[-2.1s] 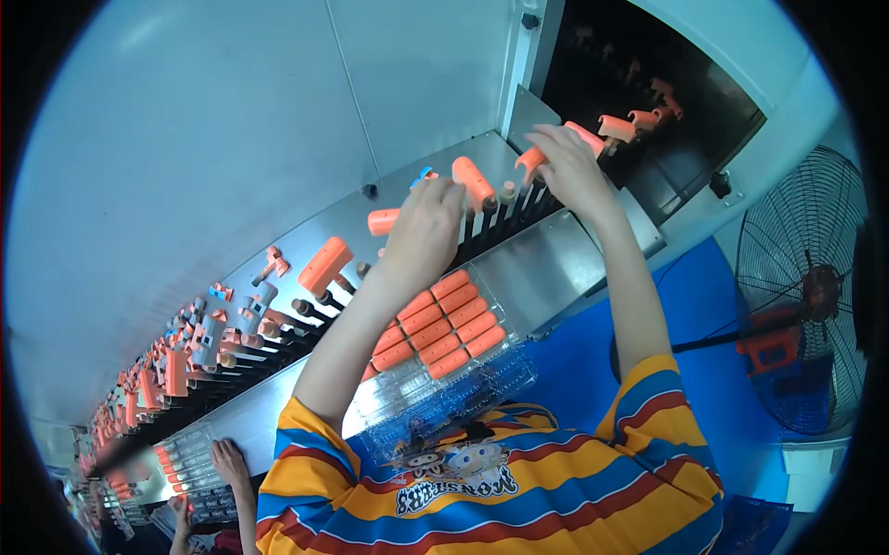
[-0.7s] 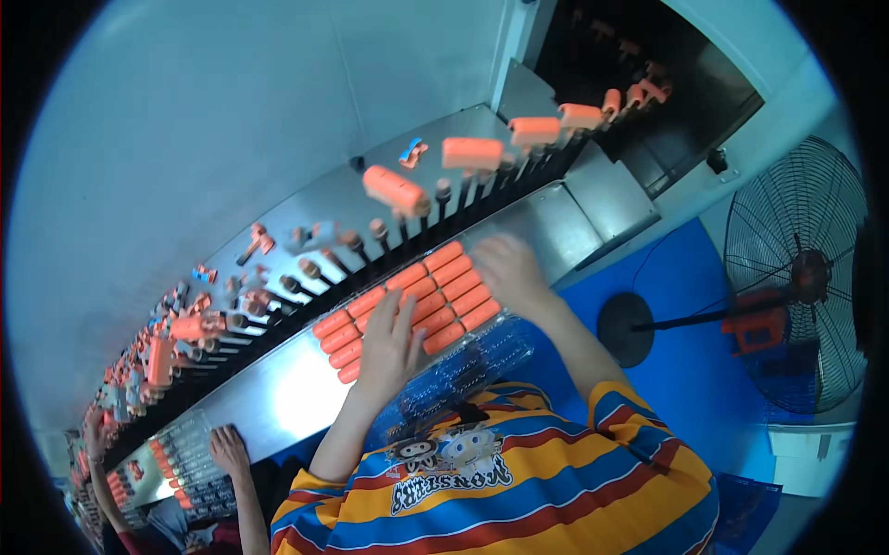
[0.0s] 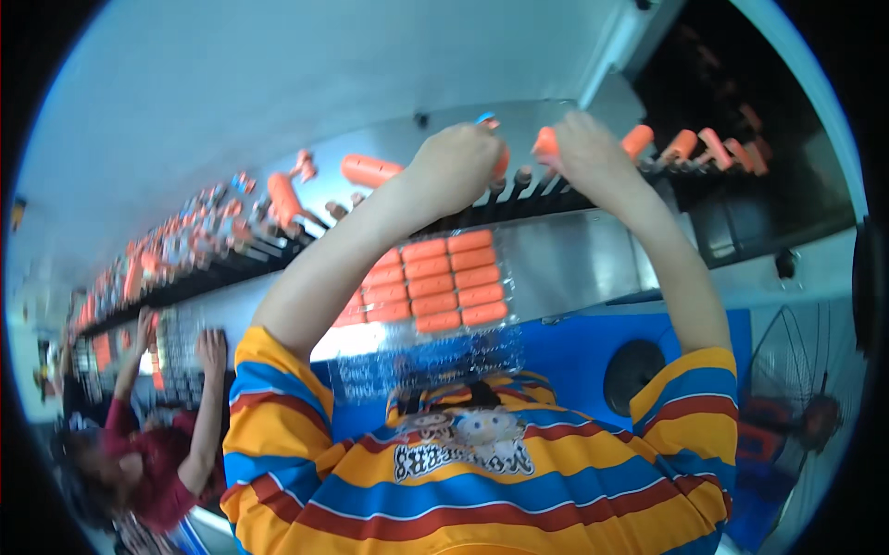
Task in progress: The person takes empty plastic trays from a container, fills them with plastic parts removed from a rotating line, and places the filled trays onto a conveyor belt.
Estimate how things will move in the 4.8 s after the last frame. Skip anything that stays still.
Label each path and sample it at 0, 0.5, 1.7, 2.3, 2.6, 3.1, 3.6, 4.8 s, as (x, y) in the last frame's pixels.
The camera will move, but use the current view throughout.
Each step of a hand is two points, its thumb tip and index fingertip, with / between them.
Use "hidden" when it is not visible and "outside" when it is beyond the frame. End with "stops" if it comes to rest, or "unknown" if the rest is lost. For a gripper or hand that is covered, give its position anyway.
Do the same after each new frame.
orange plastic shell: (500, 161) (369, 277) hidden hidden (337, 347) stops
orange plastic shell: (547, 143) (400, 324) hidden (368, 345) stops
orange plastic shell: hidden hidden (571, 147) (482, 155) (431, 343) (423, 352) (414, 363) (414, 363)
orange plastic shell: hidden hidden (635, 146) (522, 146) (464, 343) (467, 355) stops
orange plastic shell: hidden hidden hidden hidden hidden (644, 144) (555, 130) (424, 382)
left hand: (490, 174)/(484, 162) (362, 287)/(363, 265) (508, 237)/(511, 206) (461, 192)/(458, 170) (429, 351)/(428, 335) (457, 343)/(460, 321) (400, 343)/(392, 324) (374, 331)/(349, 305)
right hand: (547, 159)/(561, 140) (412, 337)/(404, 312) (618, 184)/(630, 173) (540, 176)/(542, 150) (491, 353)/(483, 330) (577, 244)/(586, 225) (542, 139)/(570, 121) (584, 97)/(611, 116)

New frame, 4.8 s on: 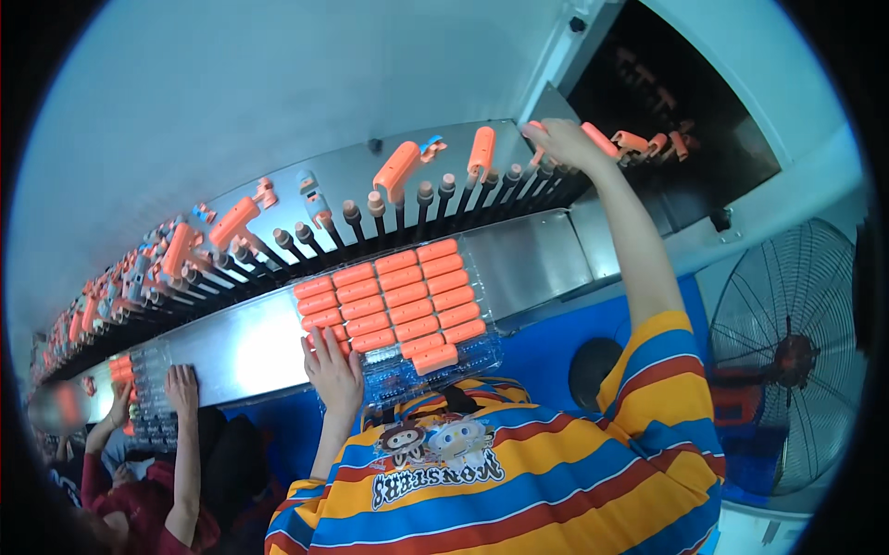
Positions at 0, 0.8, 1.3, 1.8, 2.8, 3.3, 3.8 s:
orange plastic shell: (536, 135) (399, 169) (372, 371) (394, 368) stops
orange plastic shell: hidden hidden hidden (566, 163) (334, 385) (362, 378) (362, 378)
orange plastic shell: hidden hidden hidden hidden hidden (553, 149) (522, 156)
left hand: (352, 353)/(325, 331) (357, 355)/(328, 335) (328, 362)/(313, 345) (342, 362)/(322, 345) (309, 371)/(316, 358) (345, 373)/(317, 351) (343, 372)/(321, 352)
right hand: (524, 132)/(542, 144) (403, 181)/(417, 151) (378, 383)/(376, 358) (575, 158)/(555, 141) (341, 405)/(337, 380) (537, 160)/(544, 127) (484, 191)/(496, 162)

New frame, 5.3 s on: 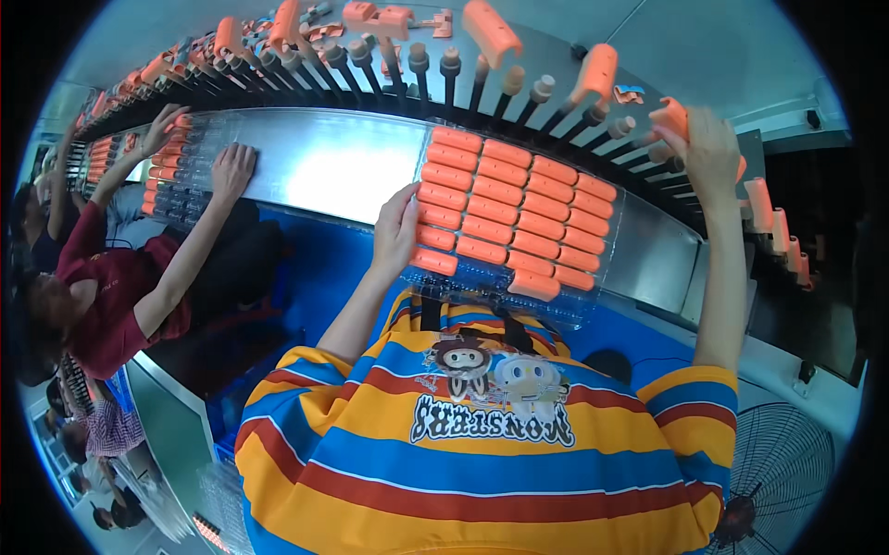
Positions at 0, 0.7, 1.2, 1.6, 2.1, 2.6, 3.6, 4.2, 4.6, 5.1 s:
orange plastic shell: (671, 122) (514, 106) (404, 275) (429, 282) stops
orange plastic shell: hidden hidden hidden (705, 156) (703, 147) (503, 270) (486, 273) stops
orange plastic shell: hidden hidden hidden hidden hidden hidden (707, 145) (604, 62) (583, 297) (575, 296)
right hand: (658, 128)/(679, 114) (496, 132)/(524, 104) (404, 290)/(419, 265) (484, 263)/(501, 247) (691, 146)/(709, 155) (496, 284)/(515, 261) (693, 124)/(699, 126) (579, 95)/(621, 84) (567, 309)/(587, 296) (566, 304)/(583, 288)

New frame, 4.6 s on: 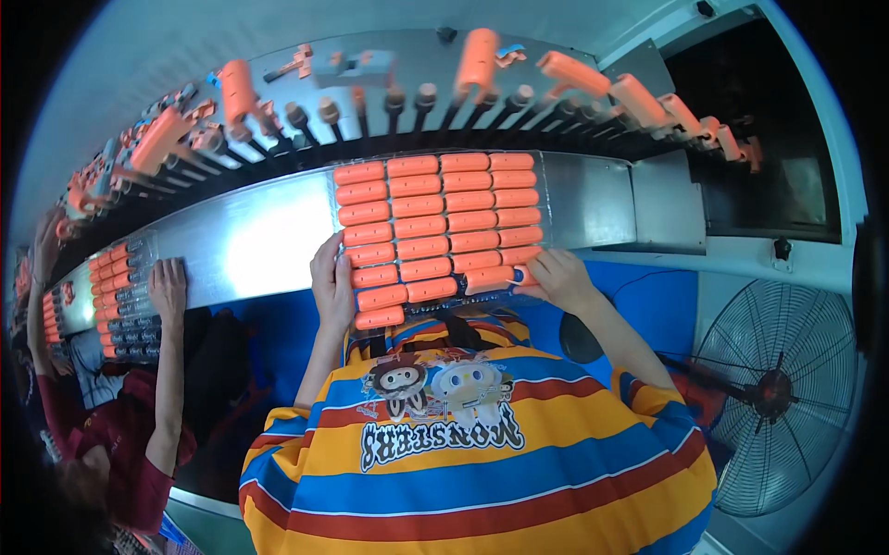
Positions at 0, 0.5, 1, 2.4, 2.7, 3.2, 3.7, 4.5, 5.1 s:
orange plastic shell: hidden (672, 113) (626, 87) (490, 307) stops
orange plastic shell: hidden hidden hidden (625, 97) (570, 70) (446, 307) (431, 310) (414, 305) (442, 306)
orange plastic shell: hidden hidden hidden hidden hidden hidden hidden (661, 103) (587, 56)
right hand: (519, 291)/(532, 271) (517, 286)/(527, 265) (615, 68)/(621, 98) (637, 104)/(637, 76) (559, 80)/(582, 66) (440, 324)/(450, 296) (430, 327)/(439, 304) (412, 310)/(418, 293) (575, 52)/(584, 70)

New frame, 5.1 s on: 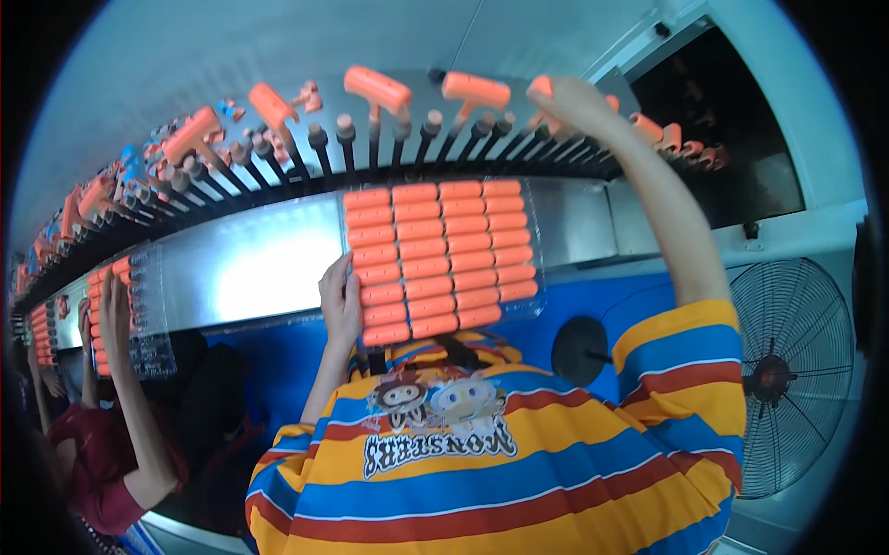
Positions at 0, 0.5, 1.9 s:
clear plastic tray: (442, 259) (442, 259) (412, 434)
orange plastic shell: (472, 261) (472, 261) (451, 424)
orange plastic shell: (513, 255) (513, 255) (470, 387)
orange plastic shell: (378, 273) (378, 273) (409, 492)
orange plastic shell: (425, 266) (425, 266) (436, 458)
orange plastic shell: (475, 280) (475, 280) (467, 427)
orange plastic shell: (515, 273) (515, 273) (483, 390)
orange plastic shell: (478, 298) (478, 298) (480, 435)
orange plastic shell: (428, 287) (428, 287) (451, 462)
orange plastic shell: (382, 294) (382, 294) (426, 490)
orange plastic shell: (385, 315) (385, 315) (440, 489)
orange plastic shell: (386, 334) (386, 334) (460, 496)
orange plastic shell: (432, 307) (432, 307) (458, 462)
orange plastic shell: (518, 291) (518, 291) (489, 389)
orange plastic shell: (479, 316) (479, 316) (488, 430)
orange plastic shell: (433, 326) (433, 326) (463, 445)
orange plastic shell: (543, 94) (517, 300) (493, 375)
left hand: (353, 278)/(347, 255) (349, 278)/(344, 256) (386, 488)/(375, 480)
right hand: (532, 93)/(542, 107) (517, 312)/(514, 292) (480, 354)/(461, 334)

